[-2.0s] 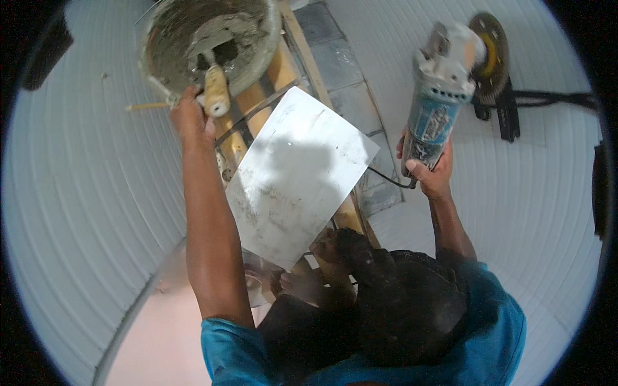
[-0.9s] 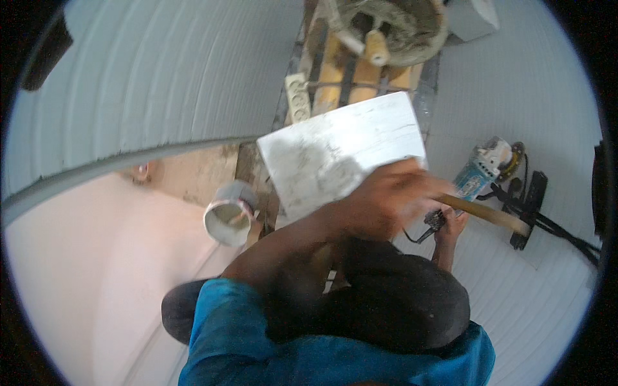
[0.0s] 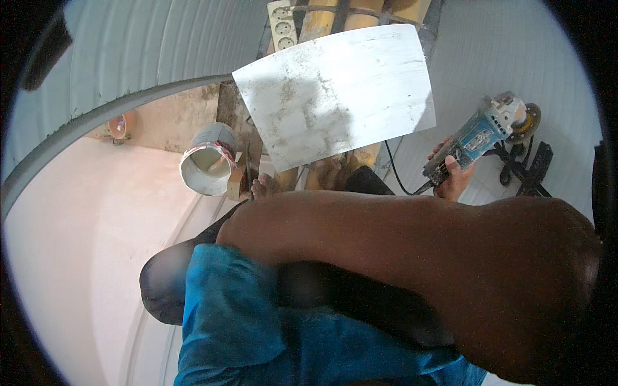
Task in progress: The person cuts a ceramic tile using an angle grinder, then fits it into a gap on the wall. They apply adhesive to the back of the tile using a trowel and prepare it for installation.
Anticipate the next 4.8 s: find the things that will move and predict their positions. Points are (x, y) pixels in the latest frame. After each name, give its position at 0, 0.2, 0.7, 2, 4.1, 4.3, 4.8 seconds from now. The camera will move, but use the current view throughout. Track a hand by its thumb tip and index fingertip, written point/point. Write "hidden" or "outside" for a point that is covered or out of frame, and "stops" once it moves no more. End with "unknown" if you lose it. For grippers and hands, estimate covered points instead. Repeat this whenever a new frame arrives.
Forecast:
blue angle grinder: (480, 138) (482, 137) (487, 145) (465, 144) (399, 139) (398, 141) (389, 138)
white ceramic tile: (338, 95) (338, 95) (338, 95) (334, 92) (305, 88) (285, 71) (269, 60)
left hand: (531, 322)/(552, 313) (528, 318)/(549, 313) (339, 7)/(337, 5) (231, 75)/(245, 82) (226, 101)/(233, 110) (212, 86)/(216, 92) (211, 78)/(218, 94)
right hand: (448, 155)/(455, 141) (448, 155)/(452, 142) (456, 164)/(459, 147) (446, 148)/(457, 142) (386, 150)/(390, 124) (389, 149)/(391, 126) (380, 143)/(380, 127)

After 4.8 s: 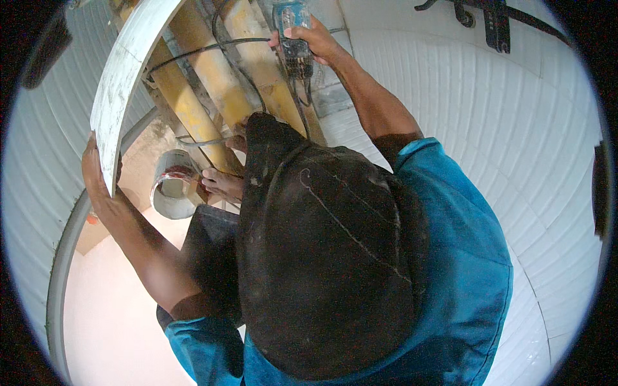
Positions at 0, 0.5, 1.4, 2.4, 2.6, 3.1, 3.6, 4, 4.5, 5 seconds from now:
blue angle grinder: (293, 24) (293, 30) (310, 86) (298, 91) (288, 88) (298, 75) (323, 78) (340, 72) (345, 60) outside
white ceramic tile: (124, 72) (119, 78) (173, 49) (167, 49) (165, 43) (173, 40) (182, 48) (182, 51) (184, 51) (185, 39)
left hand: (93, 132)/(109, 136) (100, 131)/(111, 131) (120, 125)/(136, 107) (123, 125)/(139, 106) (124, 125)/(139, 106) (122, 126)/(139, 103) (125, 126)/(140, 110) (131, 122)/(153, 115) (153, 127)/(169, 120) (158, 130)/(171, 139)
right hand: (285, 36)/(276, 23) (287, 39)/(279, 26) (311, 128)/(306, 94) (309, 125)/(293, 87) (304, 128)/(291, 87) (302, 116)/(296, 79) (316, 103)/(316, 72) (327, 97)/(328, 80) (331, 80)/(329, 71) (322, 6)/outside

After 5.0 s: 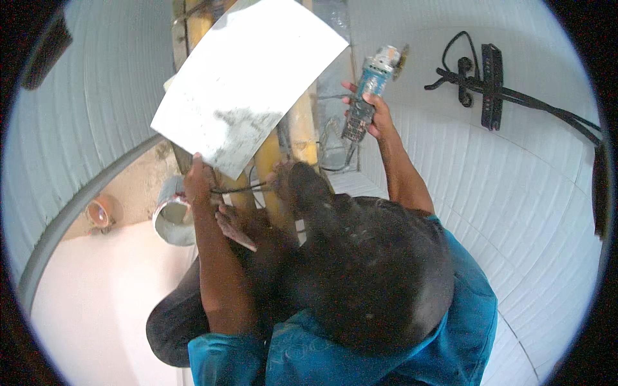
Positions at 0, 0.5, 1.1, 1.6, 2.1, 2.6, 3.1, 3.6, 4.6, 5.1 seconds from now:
blue angle grinder: (372, 87) (350, 43) (367, 68) (383, 91) (413, 174) (401, 184) (396, 167) (393, 173) (424, 136) (425, 122)
white ceramic tile: (248, 82) (249, 79) (247, 84) (248, 84) (245, 83) (244, 84) (247, 82) (244, 84) (233, 88) (233, 88)
left hand: (199, 153)/(204, 166) (167, 148)/(179, 154) (162, 132)/(174, 134) (161, 123)/(172, 127) (164, 129)/(178, 134) (163, 129)/(176, 131) (168, 128)/(182, 120) (164, 127)/(179, 122) (393, 200)/(390, 175) (385, 174)/(378, 125)
right hand: (364, 95)/(355, 82) (344, 52)/(337, 53) (360, 73)/(349, 70) (374, 100)/(369, 91) (408, 186)/(406, 175) (394, 196)/(392, 193) (389, 181)/(387, 176) (385, 182)/(386, 176) (412, 158)/(402, 122) (381, 147)/(386, 128)

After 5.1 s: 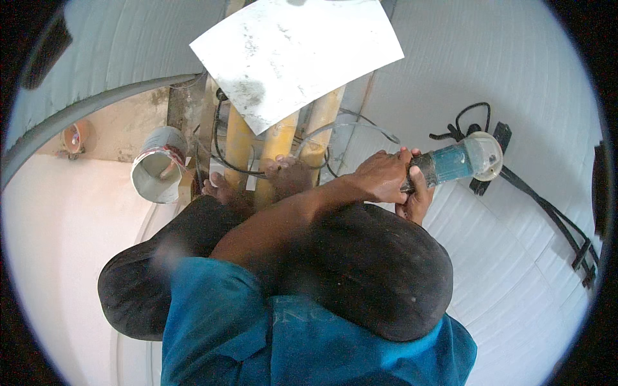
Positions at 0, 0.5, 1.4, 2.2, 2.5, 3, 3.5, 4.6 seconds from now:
blue angle grinder: (454, 162) (452, 158) (428, 126) (258, 36) (252, 25) stops
left hand: (400, 194)/(408, 148) (403, 185)/(390, 175) (325, 106)/(316, 107) (219, 61)/(218, 65) stops
right hand: (412, 169)/(417, 154) (421, 159)/(424, 151) (393, 143)/(408, 134) (274, 82)/(289, 46) (266, 72)/(284, 39) (260, 70)/(279, 35) (258, 69)/(277, 42) (260, 71)/(276, 45)

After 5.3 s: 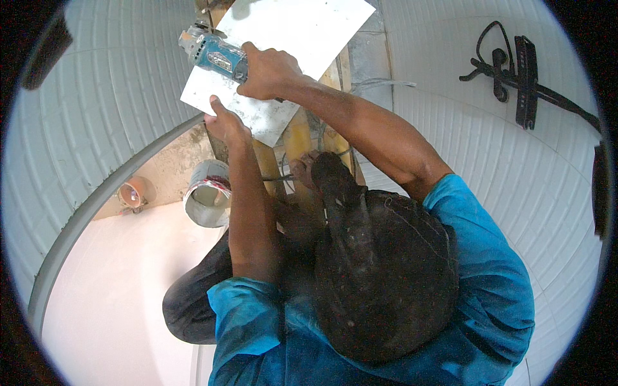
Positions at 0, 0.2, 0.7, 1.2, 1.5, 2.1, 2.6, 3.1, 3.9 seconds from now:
blue angle grinder: (216, 55) (218, 56) (218, 55) (222, 57) (224, 58) (231, 61) (237, 63) (242, 66) (255, 72)
right hand: (245, 90)/(254, 58) (248, 91)/(256, 61) (249, 91)/(255, 57) (253, 94)/(260, 60) (254, 95)/(261, 64) (262, 99)/(267, 68) (269, 102)/(274, 71) (273, 104)/(279, 74) (287, 110)/(289, 75)

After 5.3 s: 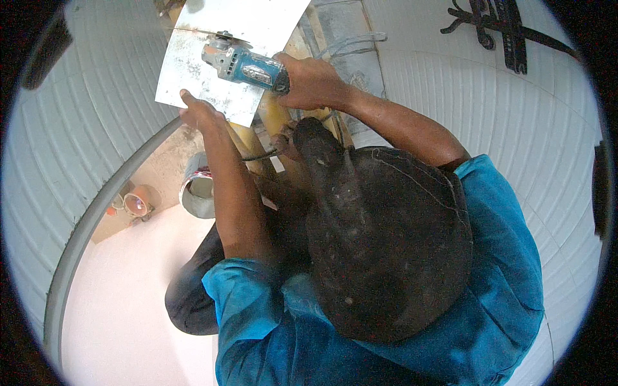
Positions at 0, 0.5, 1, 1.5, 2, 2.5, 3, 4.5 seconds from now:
blue angle grinder: (246, 67) (256, 70) (262, 73) (266, 76) (272, 82) (277, 85) (284, 88) (414, 17)
left hand: (183, 92)/(191, 98) (185, 90)/(189, 103) (182, 91)/(189, 100) (180, 91)/(185, 100) (178, 91)/(180, 105) (178, 91)/(182, 102) (176, 89)/(183, 96) (406, 95)/(377, 69)
right hand: (281, 98)/(278, 65) (288, 102)/(288, 69) (298, 107)/(295, 71) (300, 113)/(298, 74) (301, 120)/(302, 80) (305, 124)/(307, 86) (313, 126)/(314, 90) (392, 38)/(398, 24)

